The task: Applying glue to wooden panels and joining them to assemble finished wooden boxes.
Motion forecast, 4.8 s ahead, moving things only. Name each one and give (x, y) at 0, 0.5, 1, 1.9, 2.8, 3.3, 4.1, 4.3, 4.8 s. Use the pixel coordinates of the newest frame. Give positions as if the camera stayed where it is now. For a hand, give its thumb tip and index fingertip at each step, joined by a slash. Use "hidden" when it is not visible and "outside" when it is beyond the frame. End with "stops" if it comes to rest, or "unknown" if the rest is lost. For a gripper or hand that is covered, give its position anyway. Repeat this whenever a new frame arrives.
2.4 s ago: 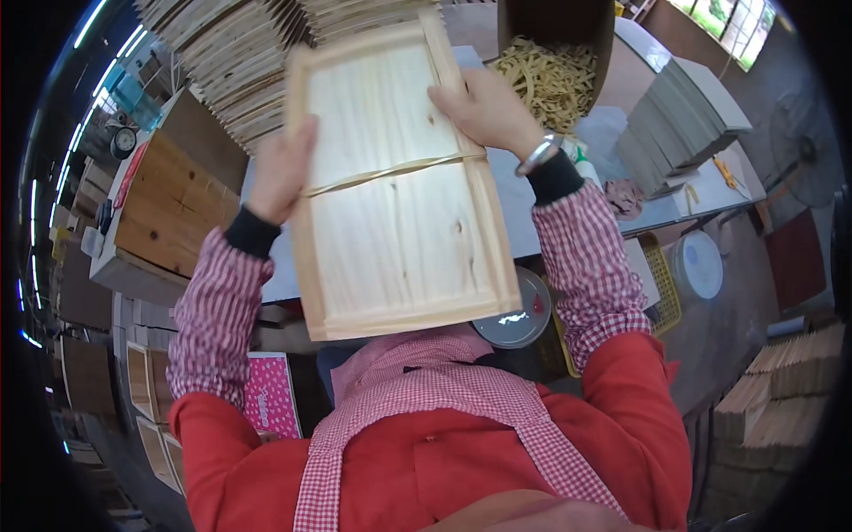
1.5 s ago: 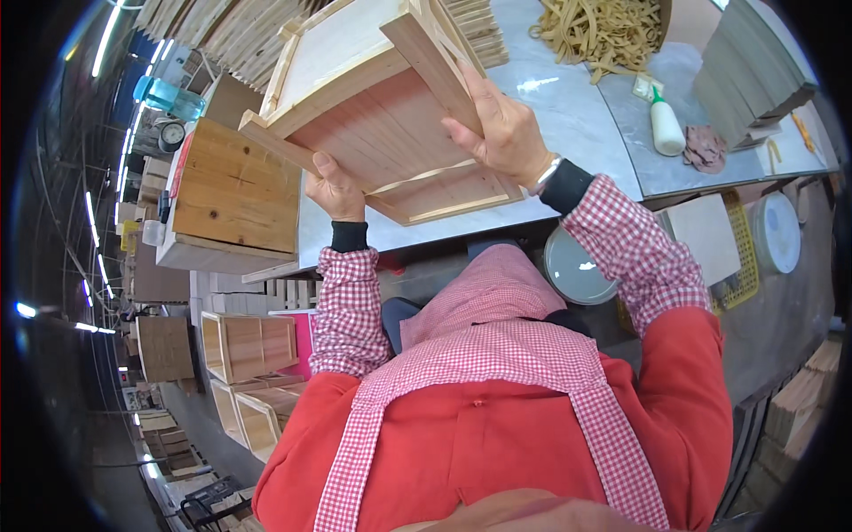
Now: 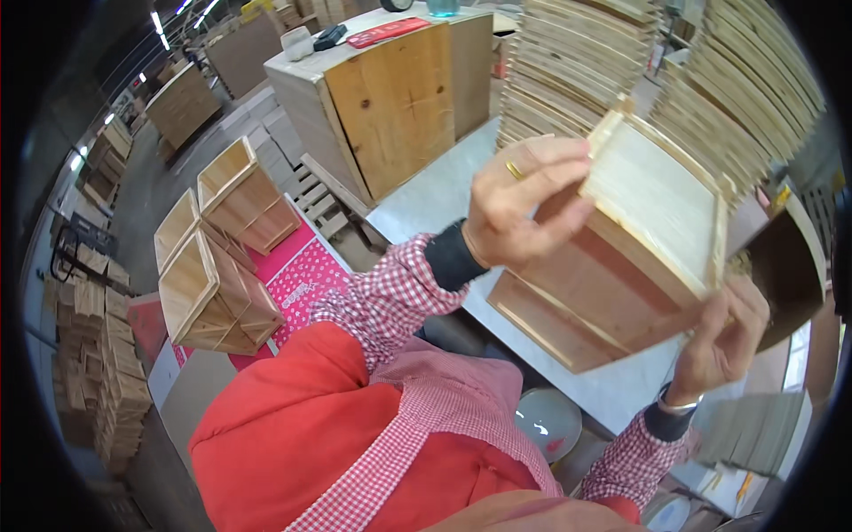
wooden box: (615, 239) (616, 244) (615, 262) (623, 233) (591, 231) (590, 225) (578, 234) (579, 236) (544, 210)
left hand: (578, 195)/(588, 165) (515, 150)/(522, 144) (554, 222)/(550, 239) (562, 205)/(561, 192) (586, 107)/(596, 128) (567, 102)/(578, 121) (567, 96)/(578, 118) (576, 106)/(586, 133) (538, 84)/(549, 108)
right hand: (716, 297)/(724, 291) (740, 280)/(736, 280) (754, 302)/(750, 300) (695, 301)/(696, 303) (691, 179)/(685, 193) (709, 187)/(701, 194) (680, 182)/(674, 196) (678, 183)/(673, 198) (656, 162)/(651, 171)

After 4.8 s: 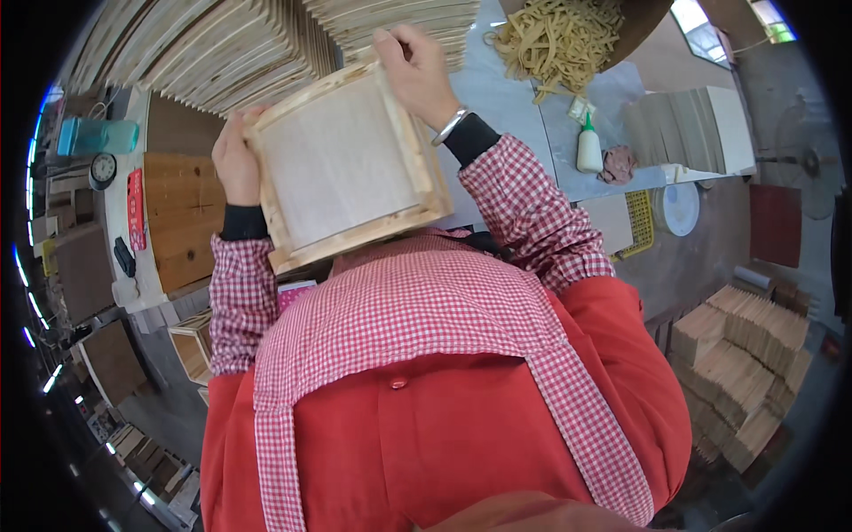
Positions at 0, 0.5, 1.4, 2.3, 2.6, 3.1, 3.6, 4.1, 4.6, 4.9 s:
wooden box: (346, 166) (340, 176) (339, 167) (339, 167) (339, 167) (369, 185) (400, 177) (396, 172) (372, 176) (380, 179)
tan rubber band: hidden hidden (357, 177) (259, 165) (380, 235) (365, 240) hidden hidden hidden hidden
left hand: (232, 114)/(261, 108) (223, 127)/(243, 112) (287, 223)/(273, 223) (293, 259)/(269, 257) (296, 256)/(282, 238) (249, 119)/(259, 108) (301, 138)/(316, 122) (284, 150)/(301, 141) (231, 165)/(240, 152) (266, 81)/(298, 79)
right hand: (392, 41)/(396, 48) (542, 90)/(544, 82) (416, 176)/(419, 158) (463, 203)/(490, 184) (454, 197)/(470, 185) (438, 223)/(427, 223) (487, 117)/(480, 97) (446, 87)/(437, 73) (516, 116)/(507, 121) (456, 185)/(440, 182)

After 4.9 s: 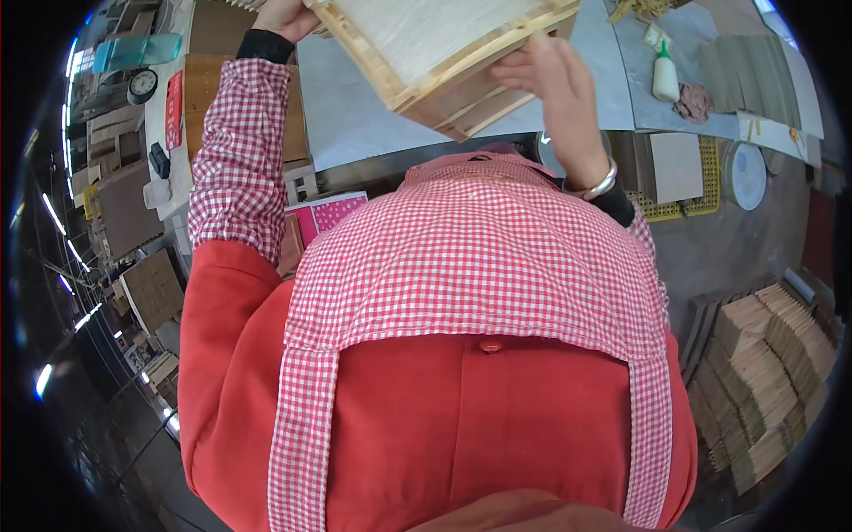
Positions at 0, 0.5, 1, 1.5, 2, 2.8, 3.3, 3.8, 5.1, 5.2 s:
wooden box: (446, 56) (484, 62) (474, 65) (499, 33) (552, 35) (461, 15) (472, 23) (429, 28) (390, 30) (396, 27)
pink rag: (692, 102) (692, 102) (692, 102) (692, 102) (692, 102) (692, 102) (692, 102) (692, 102) (507, 120) (524, 115)
left hand: outside outside outside (405, 63)/(427, 55) outside outside outside outside (452, 94)/(448, 64) (457, 94)/(457, 62)
right hand: (532, 47)/(513, 52) outside outside (567, 102)/(561, 92) (704, 113)/(679, 62) (596, 2)/(577, 2) outside (628, 13)/(628, 17) (507, 118)/(513, 96) (517, 115)/(527, 95)

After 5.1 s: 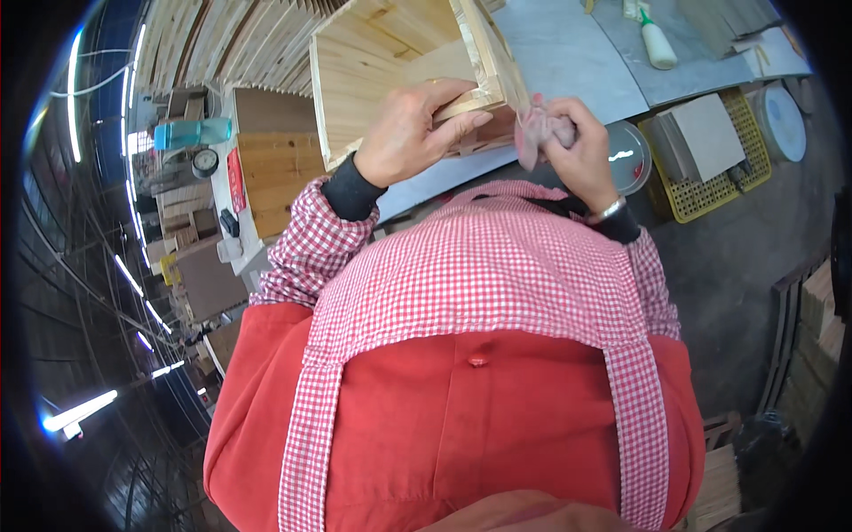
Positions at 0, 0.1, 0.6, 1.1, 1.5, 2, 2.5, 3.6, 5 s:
wooden box: (413, 73) (416, 69) (440, 57) (448, 61) (472, 29) (421, 50) (394, 91) (389, 346) (366, 302)
pink rag: (542, 130) (554, 118) (590, 96) (600, 100) (588, 131) (702, 26) (673, 36) hidden hidden
left hand: (484, 118)/(474, 91) (488, 117)/(481, 88) (509, 118)/(502, 71) (545, 110)/(553, 79) (519, 85)/(533, 53) (434, 72)/(440, 78) (386, 129)/(386, 119) (436, 359)/(447, 354) (380, 364)/(368, 364)
right hand: (549, 133)/(547, 110) (557, 127)/(559, 104) (589, 93)/(592, 68) (592, 100)/(590, 73) (592, 121)/(585, 96) (695, 11)/(706, 3) (513, 25)/(503, 28) (388, 289)/(381, 283) (363, 265)/(357, 256)

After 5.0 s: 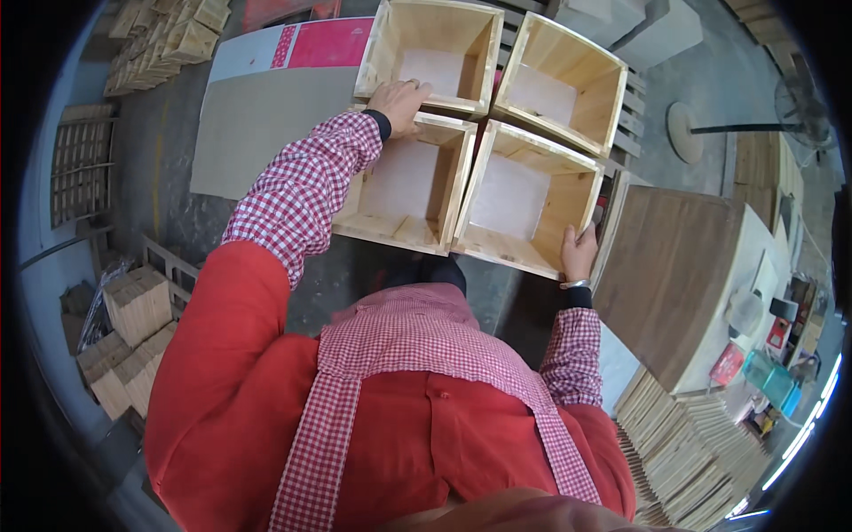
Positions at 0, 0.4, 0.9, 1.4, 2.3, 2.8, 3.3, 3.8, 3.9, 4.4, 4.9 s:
wooden box: (528, 202) (527, 214) (531, 200) (414, 169) (198, 137) (166, 130) (144, 99) (136, 81) (140, 82) (134, 101) (118, 127)
wooden box: (403, 184) (436, 188) (285, 256) (203, 320) (188, 323) (144, 280) (118, 221) (90, 172) (85, 163) (86, 127) (104, 113)
wooden box: (433, 53) (435, 62) (203, 206) (166, 370) (172, 381) (126, 323) (98, 261) (72, 200) (67, 187) (73, 136) (92, 115)
wooden box: (562, 84) (574, 94) (565, 93) (512, 91) (232, 65) (192, 88) (164, 70) (149, 56) (152, 59) (137, 93) (108, 129)
left hand: (418, 123)/(426, 94) (436, 131)/(430, 120) (280, 220)/(270, 214) (205, 336)/(208, 346) (200, 365)/(203, 366) (153, 311)/(159, 317) (122, 258)/(125, 263) (96, 196)/(97, 204) (91, 183)/(92, 191) (93, 137)/(93, 142) (111, 115)/(111, 118)
right hand: (567, 228)/(580, 221) (554, 159)/(571, 115) (558, 156)/(570, 139) (458, 148)/(481, 139) (210, 105)/(227, 93) (175, 110)/(187, 106) (153, 85)/(160, 83) (141, 70)/(146, 69) (144, 71)/(149, 71) (135, 98)/(138, 100) (109, 130)/(110, 134)

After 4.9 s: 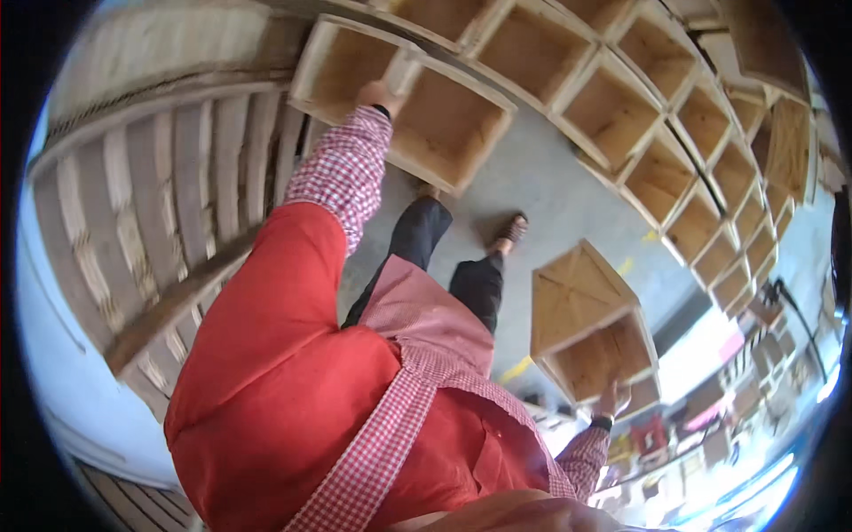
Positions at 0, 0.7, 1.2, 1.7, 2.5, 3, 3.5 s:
wooden box: (591, 322) (500, 189) (522, 152) (548, 191) (548, 191) hidden hidden
wooden box: (446, 126) (428, 92) (425, 94) (486, 182) (486, 182) hidden hidden
wooden box: (343, 72) (368, 43) (368, 45) (425, 193) (425, 193) hidden hidden
wooden box: (632, 395) (578, 240) (580, 212) (590, 236) (590, 236) hidden hidden
left hand: (410, 97)/(389, 91) (385, 75)/(365, 72) (368, 70)/(348, 54) (393, 212)/(383, 202) (526, 271)/(524, 247) (659, 385)/(656, 379) (634, 357)/(635, 345)
right hand: (616, 375)/(612, 383) (531, 210)/(543, 224) (534, 173)/(554, 186) (482, 369)/(485, 366) (478, 422)/(476, 420) (462, 420)/(456, 417) (546, 464)/(546, 461)

